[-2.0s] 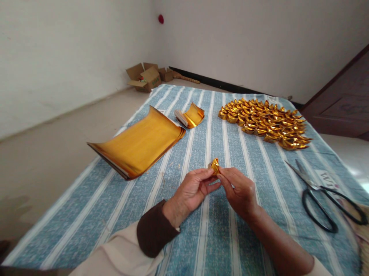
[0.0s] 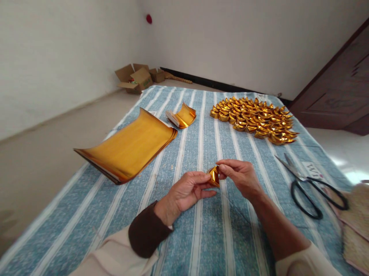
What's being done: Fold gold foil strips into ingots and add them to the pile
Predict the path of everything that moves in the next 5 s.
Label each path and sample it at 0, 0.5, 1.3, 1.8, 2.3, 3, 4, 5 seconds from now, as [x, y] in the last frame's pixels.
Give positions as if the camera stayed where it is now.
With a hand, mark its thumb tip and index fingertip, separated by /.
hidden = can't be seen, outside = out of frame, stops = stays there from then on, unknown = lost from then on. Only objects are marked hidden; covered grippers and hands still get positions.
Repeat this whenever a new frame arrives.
folded gold foil ingot: [214, 176] [216, 182] [215, 181] [203, 166] [204, 166] [206, 167] [208, 173] [207, 169]
left hand: [212, 177]/[214, 177] [213, 182]/[215, 183] [213, 180]/[214, 182] [203, 168]/[205, 167] [205, 169]/[204, 169] [206, 170]/[207, 169] [206, 171]/[205, 163] [211, 178]/[209, 166]
right hand: [218, 166]/[214, 165] [218, 172]/[215, 175] [216, 170]/[214, 177] [212, 175]/[207, 170] [213, 175]/[205, 173] [214, 173]/[207, 174] [216, 176]/[211, 178] [214, 174]/[211, 172]

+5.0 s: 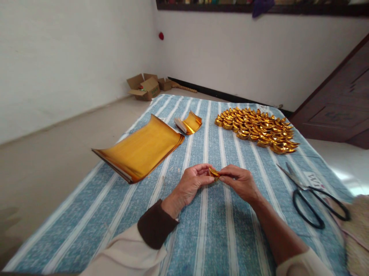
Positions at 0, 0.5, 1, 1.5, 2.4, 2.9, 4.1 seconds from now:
left hand: [216, 180]/[215, 170] [220, 181]/[219, 174] stops

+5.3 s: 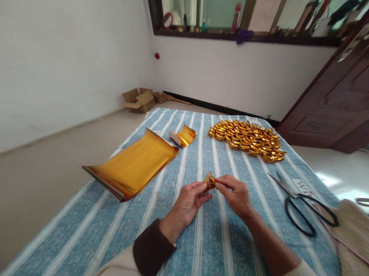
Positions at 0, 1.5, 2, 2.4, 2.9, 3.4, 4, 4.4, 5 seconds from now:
right hand: [216, 184]/[212, 182] [212, 187]/[208, 184] [212, 187]/[209, 183] [211, 188]/[209, 182] [213, 190]/[209, 186] [213, 190]/[206, 188] [213, 190]/[206, 189] [213, 190]/[207, 189] [214, 189]/[210, 185]

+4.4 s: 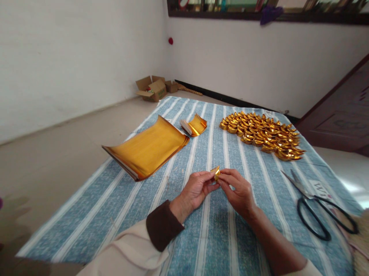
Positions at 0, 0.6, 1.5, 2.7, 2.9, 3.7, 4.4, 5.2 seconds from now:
right hand: [221, 180]/[215, 178] [222, 179]/[218, 174] [223, 176]/[221, 178] [223, 176]/[223, 175] [223, 176]/[223, 175] [222, 176]/[222, 175] [224, 176]/[221, 179] [224, 177]/[222, 183]

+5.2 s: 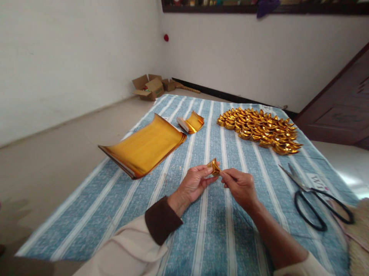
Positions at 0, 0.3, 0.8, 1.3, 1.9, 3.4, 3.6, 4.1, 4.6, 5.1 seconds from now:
left hand: [215, 170]/[212, 172] [214, 170]/[212, 171] [213, 168]/[212, 169] [213, 169]/[215, 167] [214, 169]/[218, 167] [213, 170]/[219, 168] [213, 170]/[218, 168] [215, 169]/[219, 170] [212, 164]/[216, 164] [214, 167]/[217, 168]
right hand: [221, 173]/[219, 179] [221, 173]/[220, 182] [220, 174]/[219, 171] [219, 176]/[215, 170] [220, 177]/[215, 175] [221, 175]/[219, 178] [221, 175]/[219, 177] [220, 174]/[218, 175] [223, 172]/[220, 168] [220, 172]/[218, 168]

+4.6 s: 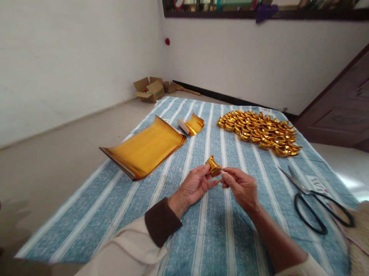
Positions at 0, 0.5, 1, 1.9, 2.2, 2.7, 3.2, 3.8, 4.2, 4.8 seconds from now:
folded gold foil ingot: [214, 166] [216, 167] [216, 168] [219, 168] [219, 172] stops
left hand: [211, 166]/[215, 166] [214, 169]/[217, 170] [213, 167]/[217, 169] [215, 171]/[216, 173] [216, 179]/[216, 167] [215, 180]/[217, 169] [215, 178]/[217, 167] stops

